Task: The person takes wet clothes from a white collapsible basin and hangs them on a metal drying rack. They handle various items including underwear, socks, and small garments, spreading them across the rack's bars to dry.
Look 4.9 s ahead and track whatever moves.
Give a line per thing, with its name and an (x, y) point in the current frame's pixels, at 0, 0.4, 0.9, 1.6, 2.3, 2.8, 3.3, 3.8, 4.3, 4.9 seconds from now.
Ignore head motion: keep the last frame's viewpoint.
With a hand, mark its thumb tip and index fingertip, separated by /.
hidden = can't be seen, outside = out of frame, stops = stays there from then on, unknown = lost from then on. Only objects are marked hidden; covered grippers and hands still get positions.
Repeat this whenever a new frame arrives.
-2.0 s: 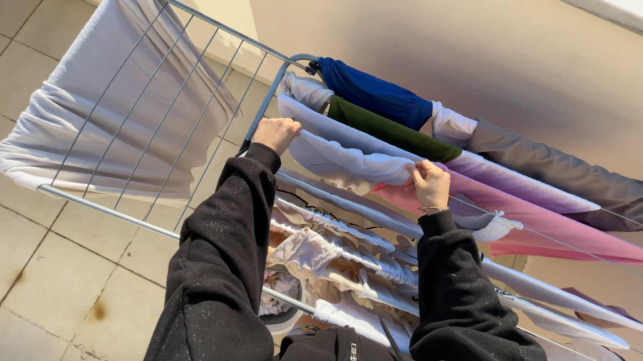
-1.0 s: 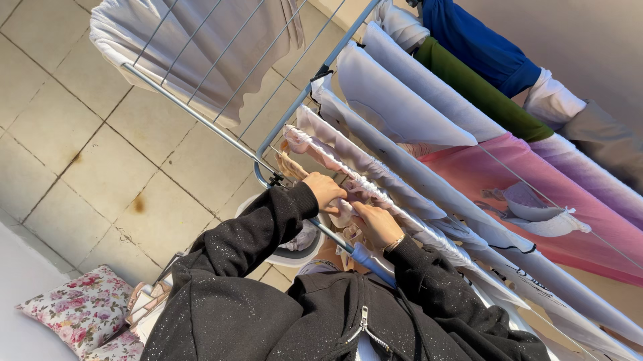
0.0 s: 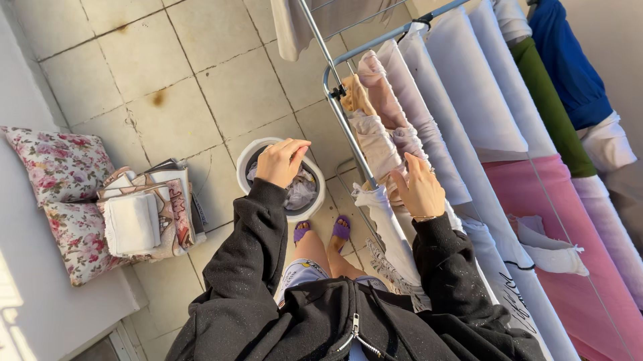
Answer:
pink underwear with grey trim: hidden (268, 181) (268, 181) (252, 210) (248, 207) (253, 242) (259, 202) (309, 227) (472, 279) (516, 202)
pale pinkish-white underwear: hidden hidden hidden (241, 215) (230, 208) (245, 271) (220, 210) (217, 190) (208, 140) (445, 151)
left hand: (305, 147)/(306, 144) (254, 232)/(258, 230) (241, 265)/(239, 259) (254, 236)/(252, 223) (227, 209)/(224, 212) (242, 257)/(243, 258) (245, 229)/(238, 213) (293, 205)/(296, 200) (319, 166)/(324, 158) (474, 118)/(487, 97)
right hand: (393, 171)/(408, 153) (291, 252)/(293, 238) (258, 263)/(267, 250) (263, 226)/(262, 219) (273, 229)/(275, 226) (278, 275)/(277, 277) (281, 236)/(280, 230) (342, 233)/(342, 213) outside (554, 205)/(554, 200)

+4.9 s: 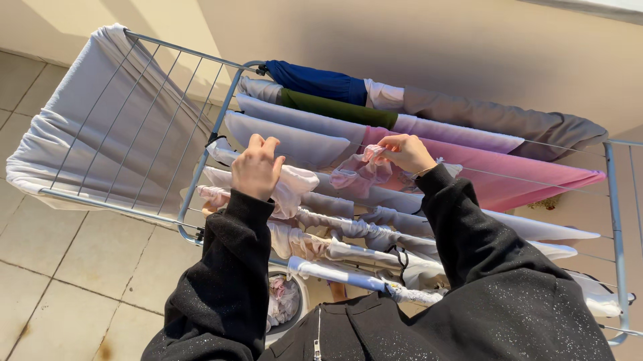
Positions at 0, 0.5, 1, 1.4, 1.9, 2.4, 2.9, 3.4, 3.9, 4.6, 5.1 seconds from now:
pink underwear with grey trim: (362, 170) (364, 137) (352, 164) (356, 149) stops
pale pinkish-white underwear: (291, 189) (288, 187) (301, 179) (351, 184) (395, 169) (406, 97) (399, 124) (404, 135) (400, 165) (393, 153) (375, 158)
left hand: (283, 159)/(275, 145) (283, 167)/(276, 156) (307, 179)/(311, 161) (354, 166)/(366, 152) (370, 169)/(348, 154) (339, 142)/(340, 120) (336, 168)/(329, 161) (345, 169)/(333, 156) (350, 160)/(354, 156) (369, 173)/(365, 163) (377, 187)/(370, 184)
right hand: (379, 152)/(378, 149) (380, 104)/(377, 102) (356, 136)/(357, 140) (372, 166)/(350, 155) (429, 171)/(431, 169) (438, 154)/(450, 126) (442, 165)/(441, 148) (445, 165)/(450, 142) (435, 174)/(438, 159) (389, 146)/(391, 137) (384, 151)/(385, 140)

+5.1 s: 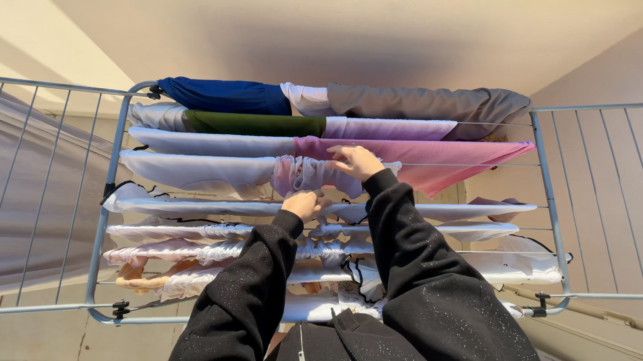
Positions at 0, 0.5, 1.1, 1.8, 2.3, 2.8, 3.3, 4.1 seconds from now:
small white lace-edged garment: (391, 169) (352, 181) (361, 172) stops
left hand: (329, 204)/(322, 199) (295, 224)/(293, 213) (160, 360)/(159, 351) outside outside outside outside outside
right hand: (329, 165)/(329, 150) (359, 173)/(359, 165) (256, 335)/(238, 315) outside outside outside outside outside

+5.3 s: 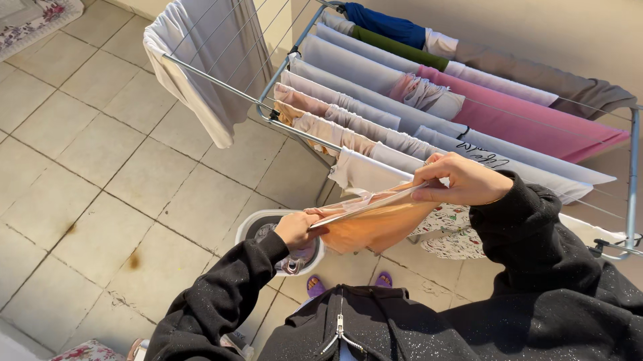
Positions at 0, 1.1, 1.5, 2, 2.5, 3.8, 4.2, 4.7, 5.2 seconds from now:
peach underwear: (372, 221) outside outside (628, 43) (532, 74) (529, 80) (526, 91) (535, 84) (620, 34)
light lilac-pink underwear: (296, 261) (417, 24) (427, 148) (459, 154) (448, 143) (462, 124) (467, 122) (475, 111) (521, 107)
left hand: (323, 236)/(321, 224) (442, 86)/(448, 74) (448, 132)/(451, 114) (472, 132)/(466, 128) (456, 130)/(456, 131) (468, 114)/(462, 110) (474, 112)/(469, 110) (477, 99)/(476, 98) (518, 97)/(512, 95)
right hand: (416, 200)/(419, 194) outside outside (604, 29)/(617, 14) (479, 129)/(478, 144) (507, 112)/(500, 111) (508, 126)/(505, 126) (503, 117)/(501, 118) (531, 120)/(534, 109)

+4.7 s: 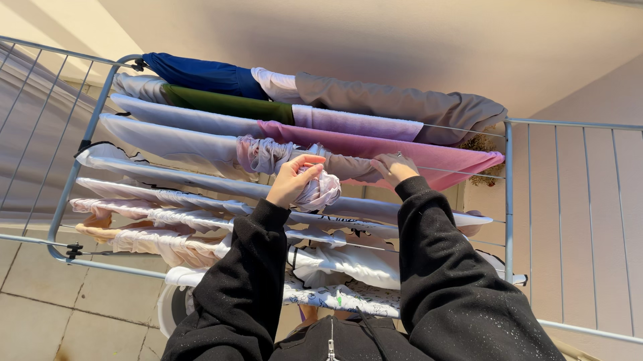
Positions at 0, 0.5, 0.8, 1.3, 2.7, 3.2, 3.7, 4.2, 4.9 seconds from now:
white and grey collapsible basin: (183, 311) (183, 311) (183, 311) (183, 311) (183, 311) (183, 311) (183, 311) (183, 311) outside
peach underwear: (357, 167) (372, 181) stops
light lilac-pink underwear: (318, 189) (362, 181) (398, 218) (427, 218) (413, 151) (391, 183) (418, 162) stops
left hand: (319, 168)/(323, 162) (355, 171)/(352, 164) (326, 139)/(334, 158) (389, 188)/(390, 170) (377, 176)/(373, 166) (367, 222)/(367, 216) (312, 292)/(312, 281) outside outside
right hand: (372, 160)/(374, 156) (381, 189)/(383, 172) (420, 207)/(424, 190) (472, 216)/(466, 195) (429, 144)/(435, 122) (380, 166)/(395, 166) (375, 191)/(386, 171) outside outside/(258, 352)

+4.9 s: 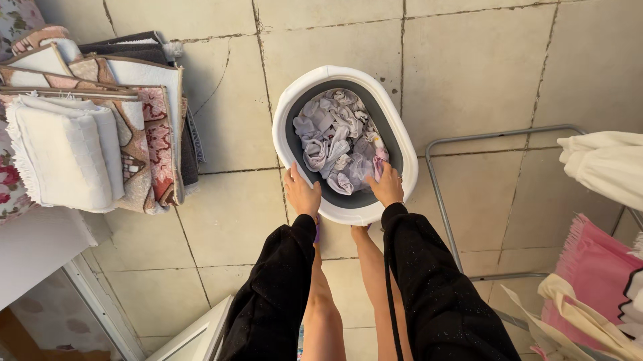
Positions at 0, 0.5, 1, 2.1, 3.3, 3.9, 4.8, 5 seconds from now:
white and grey collapsible basin: (345, 144) (342, 123) (345, 200) hidden hidden hidden hidden hidden
left hand: (317, 184)/(292, 163) (312, 176)/(312, 171) (291, 252)/(292, 255) unknown
right hand: (366, 178)/(383, 162) (330, 173)/(343, 143) (353, 236)/(352, 200) unknown

